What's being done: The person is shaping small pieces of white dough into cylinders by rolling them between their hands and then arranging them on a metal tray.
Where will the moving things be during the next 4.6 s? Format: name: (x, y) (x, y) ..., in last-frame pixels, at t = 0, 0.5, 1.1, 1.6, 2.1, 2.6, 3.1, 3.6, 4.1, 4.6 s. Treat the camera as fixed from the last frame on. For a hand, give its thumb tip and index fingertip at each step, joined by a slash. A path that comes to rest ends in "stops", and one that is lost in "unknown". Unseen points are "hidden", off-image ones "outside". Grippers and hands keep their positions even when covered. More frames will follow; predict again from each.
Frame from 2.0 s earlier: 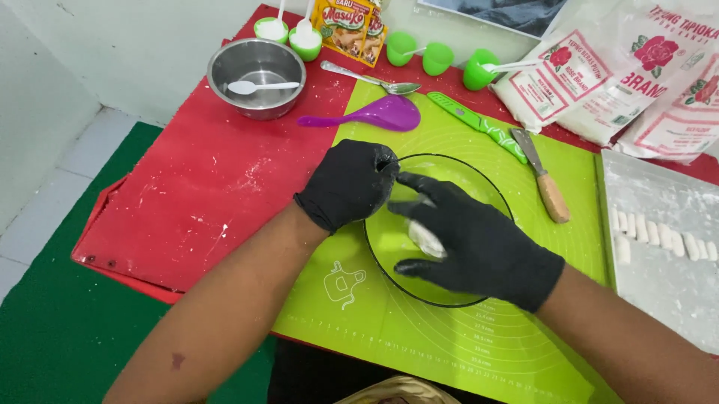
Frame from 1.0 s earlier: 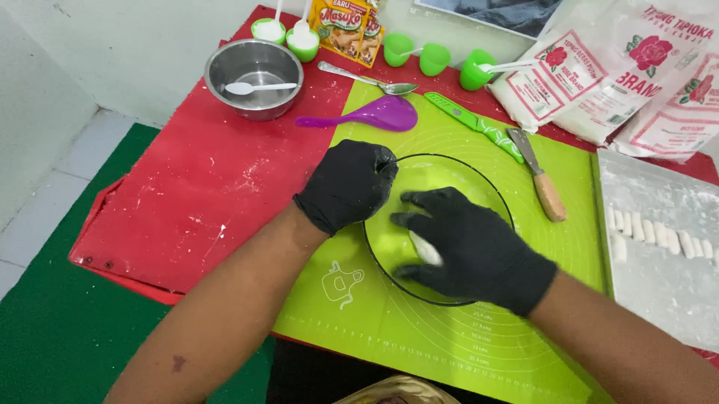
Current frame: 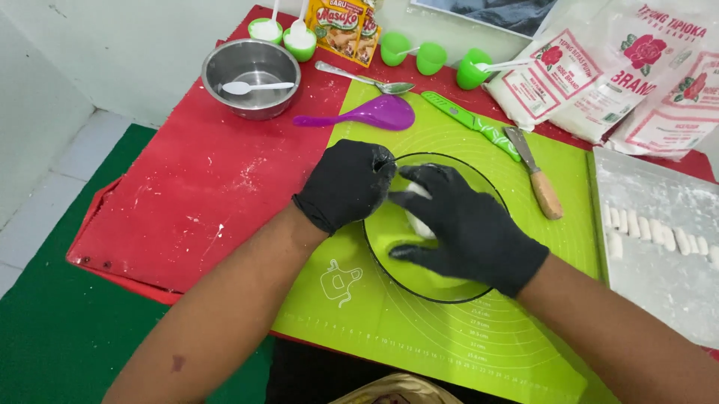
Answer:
large lump of white dough: (421, 213) (420, 231) (432, 228) (407, 231) (428, 231) (416, 226) (406, 222) (419, 229) (422, 207) (420, 224)
right hand: (394, 250)/(390, 200) (403, 239)/(402, 226) (415, 234)/(406, 196) (394, 228)/(401, 218) (413, 247)/(402, 196) (392, 231)/(401, 219) (386, 221)/(399, 213) (393, 256)/(386, 196) (398, 207)/(397, 197) (405, 258)/(396, 197)

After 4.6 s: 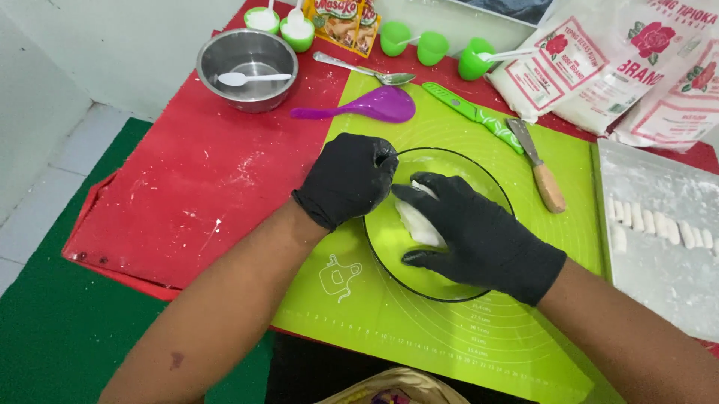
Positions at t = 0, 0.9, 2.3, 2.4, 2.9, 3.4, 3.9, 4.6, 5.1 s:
green plate with black rim: (438, 224) (440, 224) (438, 225) (437, 225) (437, 224) (433, 230) (319, 203) (206, 184) (190, 184)
large lump of white dough: (420, 217) (433, 212) (434, 219) (435, 220) (422, 215) (430, 215) (304, 205) (180, 193) (194, 193)
left hand: (396, 155)/(394, 163) (395, 157)/(390, 168) (395, 157)/(393, 161) (395, 156)/(393, 161) (396, 158)/(391, 164) (391, 162)/(379, 175) (241, 149)/(247, 148) (105, 169)/(94, 157) (213, 206)/(202, 160)
right hand: (405, 251)/(396, 189) (440, 211)/(423, 170) (441, 252)/(420, 182) (444, 273)/(421, 183) (426, 250)/(397, 197) (430, 250)/(400, 203) (327, 248)/(288, 172) (214, 207)/(199, 169) (217, 187)/(210, 179)

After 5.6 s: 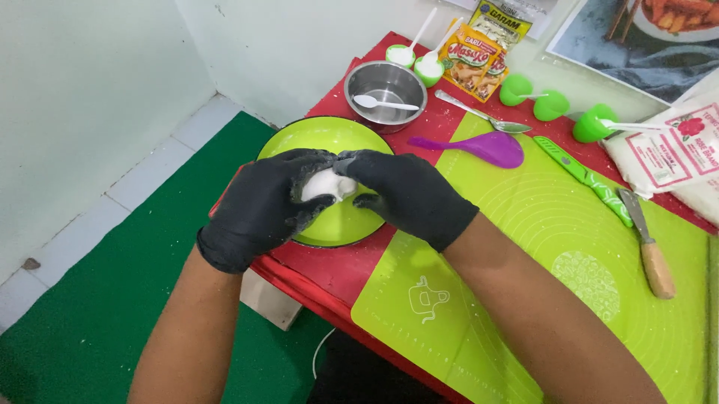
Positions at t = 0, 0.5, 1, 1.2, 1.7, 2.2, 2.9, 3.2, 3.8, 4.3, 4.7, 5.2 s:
small piece of white dough: hidden hidden hidden hidden (355, 175) (374, 163) hidden hidden (588, 247) (684, 238) (639, 199) (594, 159)
left hand: (334, 198)/(335, 164) (341, 199)/(337, 161) (338, 191)/(335, 163) (337, 189)/(333, 161) (336, 188)/(334, 159) (338, 195)/(331, 144) (528, 187)/(556, 159) (595, 179)/(633, 194) (548, 156)/(589, 150) (661, 253)/(667, 219) (667, 246)/(662, 228) (601, 161)/(602, 150)
right hand: (357, 199)/(344, 168) (349, 188)/(342, 181) (344, 184)/(338, 167) (342, 188)/(336, 167) (345, 177)/(342, 168) (363, 178)/(361, 150) (578, 193)/(541, 190) (658, 264)/(634, 203) (563, 257)/(586, 230) (702, 241)/(711, 215) (644, 249)/(690, 220) (540, 321)/(559, 255)

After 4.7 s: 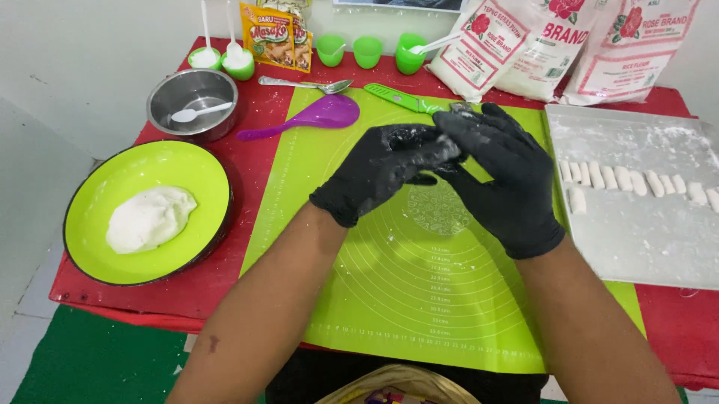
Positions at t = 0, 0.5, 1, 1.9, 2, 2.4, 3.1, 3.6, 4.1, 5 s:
small piece of white dough: (420, 114) (383, 93) (367, 81) (350, 66) (353, 68) (387, 92) (379, 86) (417, 147) (412, 157) (403, 175)
left hand: (449, 148)/(451, 132) (382, 93)/(390, 81) (366, 83)/(374, 67) (349, 69)/(355, 51) (351, 70)/(357, 52) (387, 95)/(392, 80) (375, 83)/(385, 82) (421, 151)/(426, 128) (417, 113)/(447, 132) (378, 116)/(436, 101)
right hand: (433, 158)/(442, 119) (410, 255)/(406, 189) (425, 209)/(396, 262) (462, 131)/(412, 140) (458, 150)/(433, 167) (479, 157)/(442, 198) (455, 229)/(452, 277) (418, 180)/(428, 120) (420, 170)/(408, 129) (407, 189)/(393, 156)

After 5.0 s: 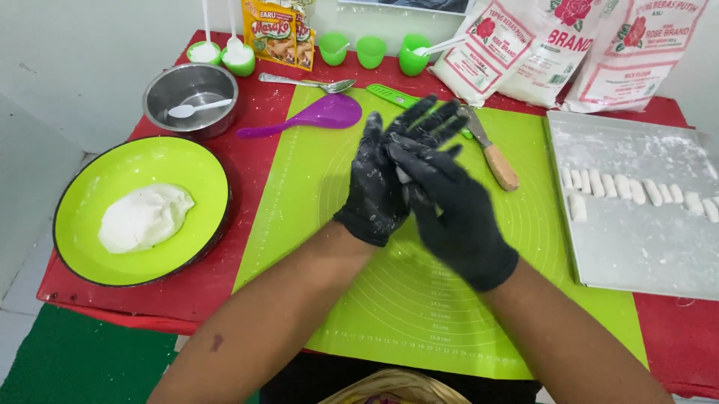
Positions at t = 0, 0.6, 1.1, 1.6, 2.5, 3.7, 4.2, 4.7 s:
left hand: (379, 113)/(438, 99) (328, 113)/(353, 76) (394, 123)/(423, 84) (338, 107)/(351, 75) (384, 107)/(410, 85) (444, 141)/(451, 93) (457, 162)/(473, 119) (440, 176)/(451, 119)
right hand: (408, 188)/(395, 154) (383, 198)/(367, 154) (389, 208)/(380, 135) (378, 200)/(362, 148) (408, 180)/(413, 119) (437, 181)/(433, 146) (431, 173)/(430, 152) (424, 169)/(430, 151)

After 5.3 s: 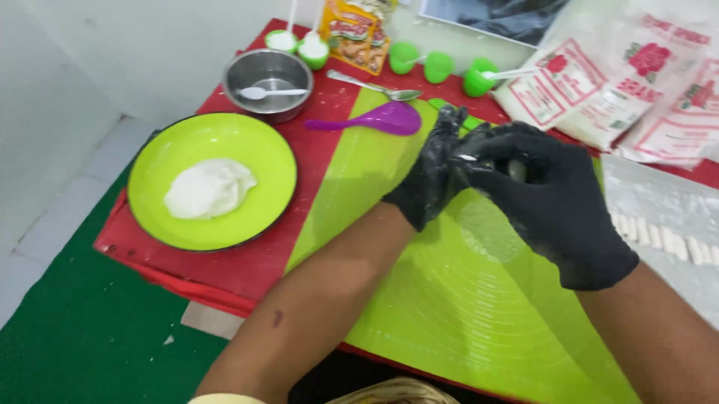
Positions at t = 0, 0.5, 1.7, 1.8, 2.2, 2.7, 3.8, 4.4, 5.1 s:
small piece of white dough: hidden hidden hidden hidden (484, 183) hidden (494, 187) (546, 173) (536, 166)
left hand: (442, 107)/(468, 102) (444, 103)/(466, 103) (480, 141)/(507, 127) (448, 128)/(475, 111) (433, 114)/(461, 93) (514, 173)/(535, 147) (460, 158)/(483, 148) (550, 176)/(559, 163) (529, 154)/(536, 148)
right hand: (457, 171)/(467, 155) (270, 136)/(265, 136) (513, 111)/(523, 56) (493, 140)/(492, 90) (460, 195)/(472, 165) (545, 161)/(579, 116) (504, 187)/(513, 133) (523, 168)/(555, 157) (523, 169)/(547, 147)

